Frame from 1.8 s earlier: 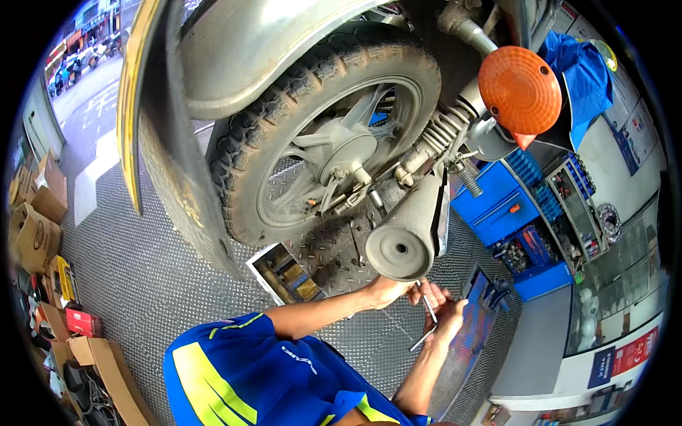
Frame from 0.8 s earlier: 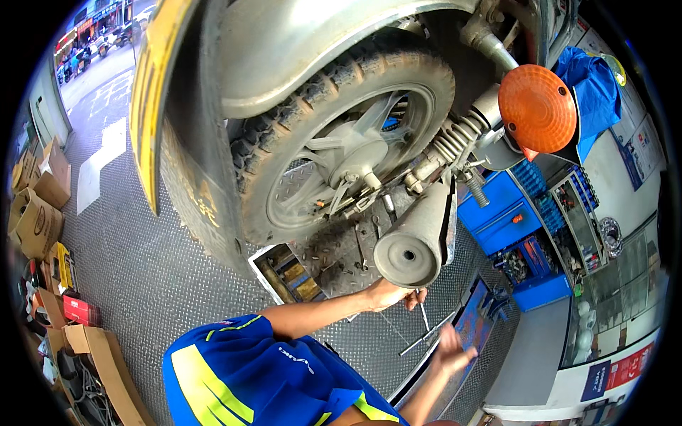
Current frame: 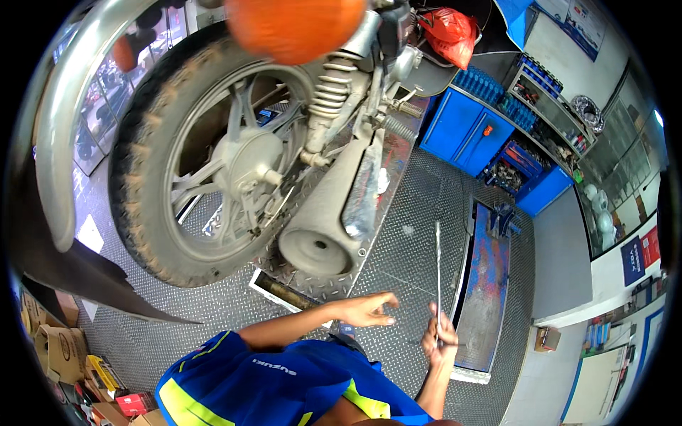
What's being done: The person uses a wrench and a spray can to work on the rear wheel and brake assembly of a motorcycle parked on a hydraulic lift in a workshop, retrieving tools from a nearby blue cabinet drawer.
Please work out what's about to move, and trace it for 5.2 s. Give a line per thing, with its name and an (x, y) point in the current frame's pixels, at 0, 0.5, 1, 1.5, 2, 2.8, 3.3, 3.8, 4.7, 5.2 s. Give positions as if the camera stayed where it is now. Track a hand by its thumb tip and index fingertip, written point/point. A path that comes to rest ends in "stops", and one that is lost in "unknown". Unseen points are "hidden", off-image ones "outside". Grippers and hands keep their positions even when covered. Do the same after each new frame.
T-handle socket wrench: (438, 285) (396, 159) hidden hidden hidden hidden hidden hidden hidden hidden
left hand: (392, 322)/(396, 306) (315, 319)/(306, 312) (232, 386)/(223, 389) (139, 293)/(137, 287) (153, 180)/(159, 174) (212, 150)/(222, 142) (218, 157)/(225, 146) (224, 152)/(226, 149) (209, 130)/(196, 143) (212, 122)/(203, 142)
right hand: (444, 322)/(432, 304) (394, 163)/(394, 158) (432, 210)/(433, 212) (278, 322)/(281, 326) (185, 260)/(190, 254) (246, 224)/(267, 208) (263, 219)/(291, 201) (254, 220)/(273, 189) (259, 220)/(276, 198) (223, 218)/(247, 208)

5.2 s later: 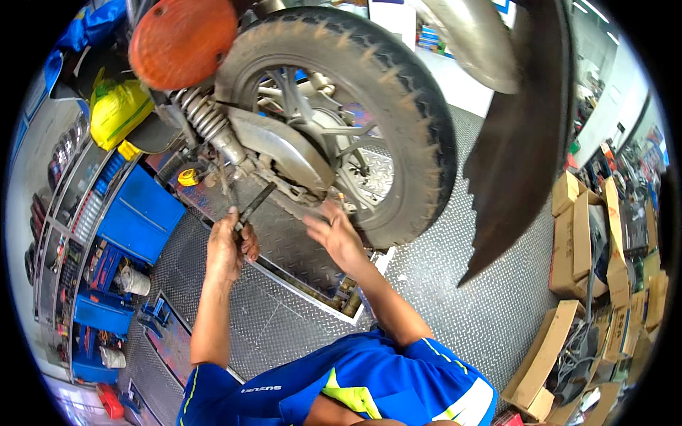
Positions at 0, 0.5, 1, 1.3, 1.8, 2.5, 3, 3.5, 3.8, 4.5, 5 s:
long steel axle bolt: (254, 207) (346, 266) (394, 294) (401, 289) (360, 276) (354, 285) (374, 252) (418, 174) (375, 168) hidden hidden
small metal spacer sleeve: hidden hidden hidden hidden hidden (347, 289) (371, 252) (419, 171) (373, 168) hidden hidden
left hand: (225, 206)/(242, 237) (346, 310)/(334, 313) (405, 290)/(390, 299) (412, 283)/(403, 295) (365, 283)/(359, 288) (360, 287)/(355, 291) (430, 226)/(432, 233) (419, 173)/(422, 180) (375, 181)/(365, 197) (355, 186)/(354, 193) (365, 181)/(367, 188)
right hand: (339, 221)/(322, 207) (427, 227)/(423, 229) (454, 210)/(453, 215) (445, 232)/(446, 237) (453, 248)/(454, 250) (445, 243)/(447, 242) (447, 239)/(446, 228) (423, 172)/(415, 166) (378, 173)/(370, 166) (337, 175)/(336, 183) (330, 171)/(337, 175)

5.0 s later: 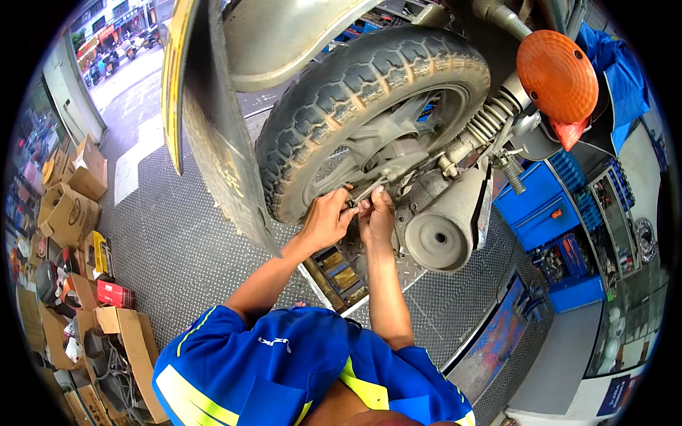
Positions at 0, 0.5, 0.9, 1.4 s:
left hand: (353, 209)/(343, 203) (362, 206)/(358, 197) (378, 198)/(366, 204) (385, 202)/(380, 211)
right hand: (380, 187)/(373, 193) (386, 207)/(379, 210) (391, 217)/(388, 220) (391, 217)/(387, 218)

